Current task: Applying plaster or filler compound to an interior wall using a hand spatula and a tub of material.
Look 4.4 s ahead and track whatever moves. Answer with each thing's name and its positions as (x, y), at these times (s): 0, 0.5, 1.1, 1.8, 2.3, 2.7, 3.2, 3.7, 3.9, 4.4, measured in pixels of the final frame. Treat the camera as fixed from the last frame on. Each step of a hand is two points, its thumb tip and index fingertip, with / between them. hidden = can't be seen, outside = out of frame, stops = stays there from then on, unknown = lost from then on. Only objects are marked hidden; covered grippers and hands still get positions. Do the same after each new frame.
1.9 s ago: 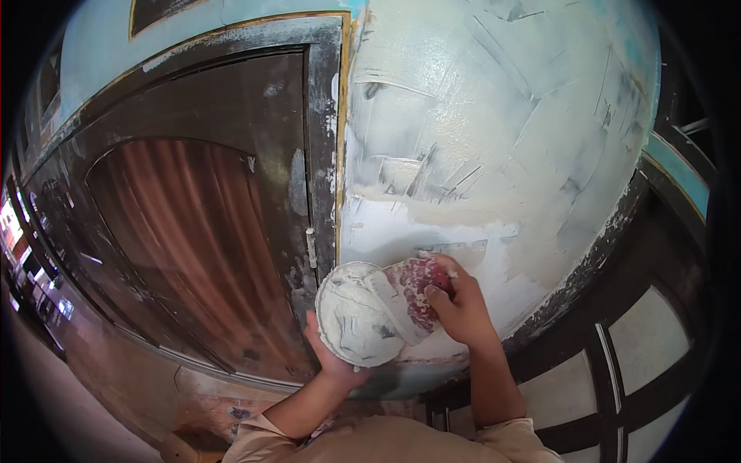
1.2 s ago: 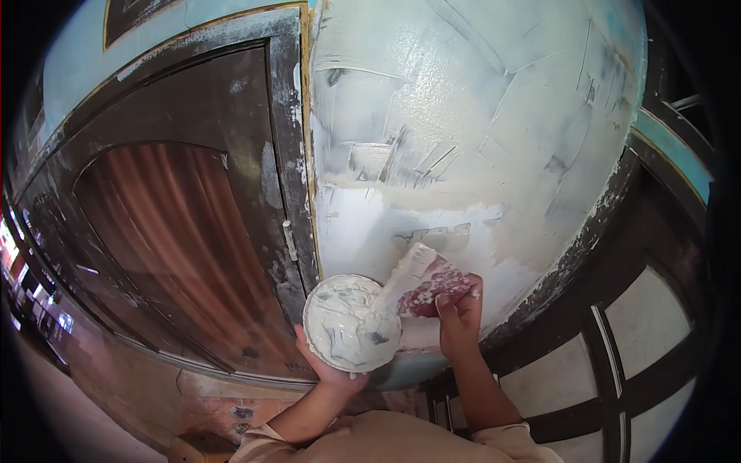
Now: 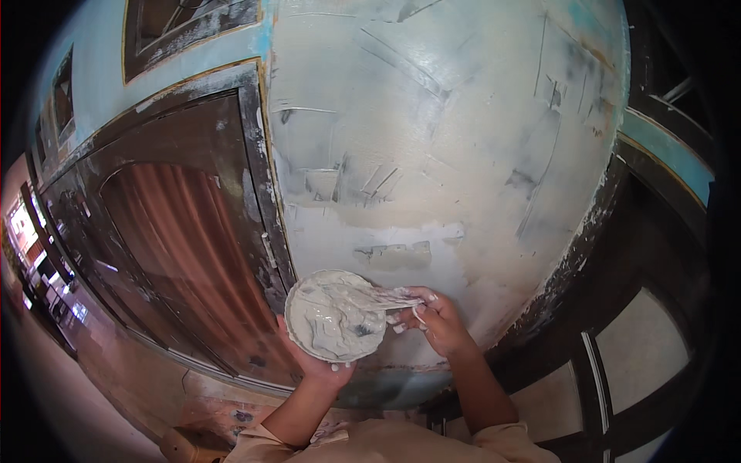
round tub of white filler: (335, 316) (322, 304) (316, 294) (277, 300) (270, 300) (272, 305) (280, 307) (273, 309) (292, 311) (338, 321)
red plastic spatula: (388, 300) (374, 284) (349, 115) outside outside outside outside (346, 104) (369, 253) (405, 279)
left hand: (277, 316)/(317, 287) (268, 302)/(313, 267) (254, 295)/(300, 259) (226, 301)/(265, 271) (221, 301)/(260, 272) (222, 306)/(260, 277) (230, 308)/(267, 281) (218, 310)/(257, 276) (231, 308)/(278, 272) (273, 318)/(324, 283)
right hand: (414, 304)/(397, 293) (394, 285)/(397, 257) (381, 122)/(369, 92) outside outside unknown

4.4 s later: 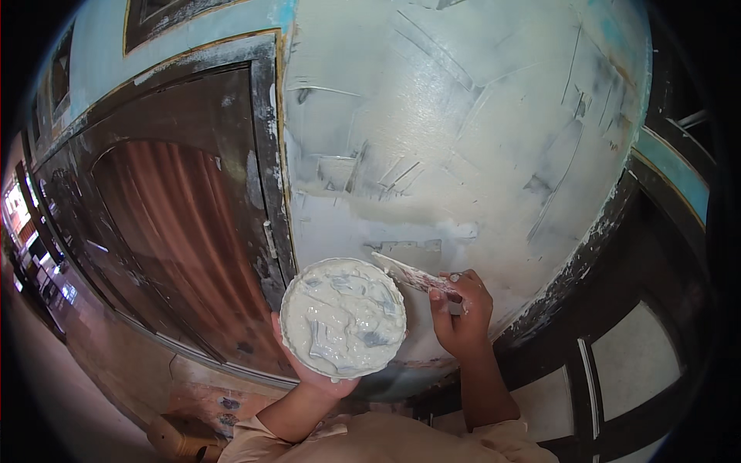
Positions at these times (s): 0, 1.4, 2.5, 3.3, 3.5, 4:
round tub of white filler: (343, 318) (337, 322) (271, 274) (277, 320) (288, 321) (308, 329)
red plastic spatula: (416, 278) (493, 52) outside outside outside outside
left hand: (274, 314)/(328, 278) (269, 321)/(319, 280) (210, 282)/(251, 240) (219, 319)/(263, 285) (230, 318)/(276, 285) (253, 311)/(307, 294)
right hand: (433, 291)/(443, 279) (536, 102)/(542, 68) unknown

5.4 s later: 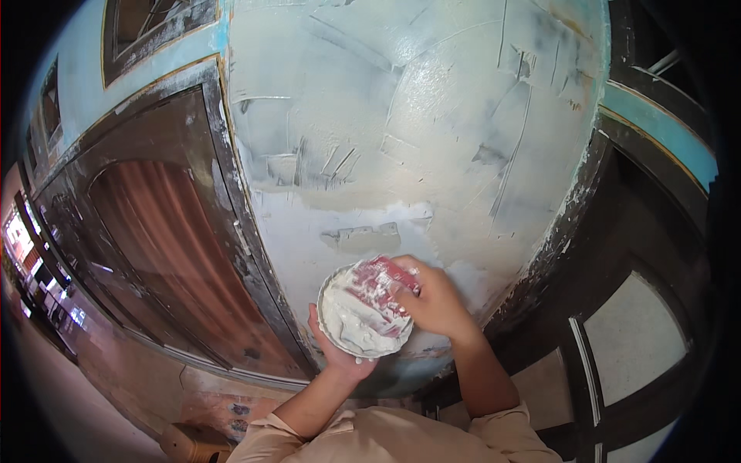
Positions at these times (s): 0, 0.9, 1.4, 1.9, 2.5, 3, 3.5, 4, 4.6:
round tub of white filler: (364, 310) (335, 302) (329, 300) (334, 299) (338, 306) (339, 311) (364, 315) (388, 318) (401, 319)
red plastic spatula: (380, 287) (376, 2) (397, 15) (402, 1) outside outside (522, 82) (410, 297) (465, 268)
left hand: (309, 305)/(352, 280) (282, 299)/(322, 270) (274, 297)/(316, 268) (279, 295)/(322, 268) (282, 299)/(327, 274) (284, 303)/(327, 277) unknown
right hand: (394, 292)/(385, 275) (446, 23)/(409, 3) (442, 36)/(418, 22) (454, 28)/(423, 6) (481, 21)/outside (508, 11)/outside (541, 123)/(546, 97) (424, 307)/(416, 283) (476, 279)/(477, 253)

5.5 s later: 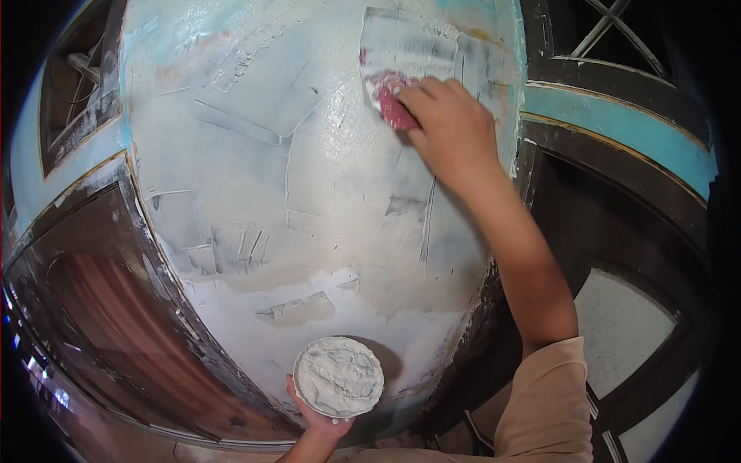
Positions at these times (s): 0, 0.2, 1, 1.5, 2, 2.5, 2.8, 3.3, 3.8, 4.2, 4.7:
round tub of white filler: (338, 377) (346, 378) (342, 379) (342, 389) (326, 402) (330, 399) (332, 400) (331, 397) (335, 398) (335, 399) (348, 398)
red plastic spatula: (396, 93) (397, 139) (407, 126) (389, 285) (397, 347) (468, 235) (458, 239) (435, 274) (400, 341) (445, 305) (422, 315)
left hand: (287, 376)/(324, 352) (293, 375)/(333, 352) (293, 375)/(331, 352) (292, 384)/(329, 362) (274, 399)/(312, 374) (279, 397)/(314, 372) (283, 398)/(316, 374) (282, 396)/(315, 372) (286, 396)/(320, 373) (286, 399)/(319, 375) (300, 398)/(335, 374)
right hand: (417, 125)/(405, 98) (417, 175)/(405, 148) (427, 157)/(413, 131) (403, 304)/(393, 295) (407, 367)/(402, 358) (474, 263)/(475, 239) (460, 265)/(461, 243) (434, 298)/(433, 281) (398, 353)/(394, 350) (438, 330)/(437, 317) (414, 332)/(411, 322)

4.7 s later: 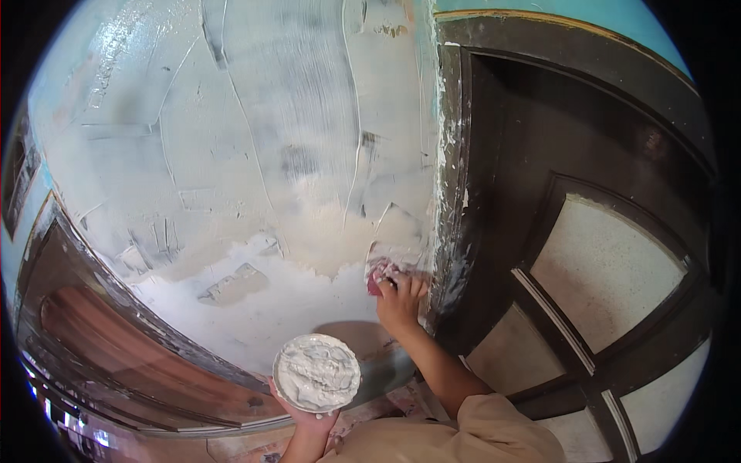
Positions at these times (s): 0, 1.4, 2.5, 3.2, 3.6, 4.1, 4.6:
round tub of white filler: (316, 373) (280, 380) (245, 383) (239, 373) (250, 373) (248, 383) (259, 383)
red plastic spatula: (388, 270) (337, 302) (264, 345) (258, 341) (250, 316) (289, 310) (293, 288)
left hand: (266, 380)/(300, 349) (235, 387)/(264, 359) (206, 387)/(231, 361) (200, 376)/(225, 348) (209, 377)/(235, 351) (209, 386)/(234, 361) (219, 385)/(246, 363)
right hand: (382, 289)/(376, 280) (337, 318)/(328, 315) (287, 357)/(270, 346) (268, 340)/(268, 321) (270, 343)/(253, 342) (293, 325)/(283, 327) (297, 306)/(287, 311)

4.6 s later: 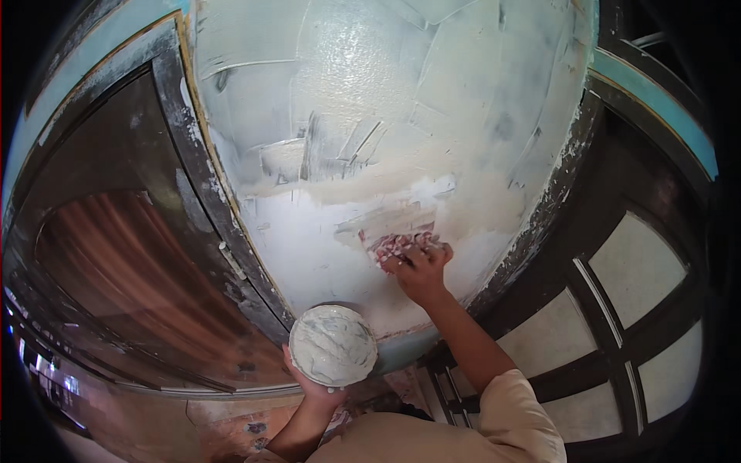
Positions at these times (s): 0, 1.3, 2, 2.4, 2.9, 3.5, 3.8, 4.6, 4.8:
round tub of white filler: (333, 345) (375, 346) (418, 322) (432, 310) (446, 303) (437, 309) (431, 313) (422, 325) (415, 326)
red plastic spatula: (396, 243) (386, 320) (480, 283) (475, 277) (486, 267) (580, 137) (597, 37) (603, 26) (589, 52)
left hand: (283, 347)/(317, 322) (326, 340)/(361, 312) (373, 317)/(404, 294) (390, 303)/(422, 282) (404, 299)/(436, 275) unknown
right hand: (394, 263)/(387, 266) (399, 315)/(392, 299) (489, 292)/(491, 276) (480, 283)/(477, 270) (494, 273)/(493, 260) (586, 150)/(589, 131) (591, 46)/(597, 36) (601, 38)/(606, 29) (589, 59)/(596, 50)

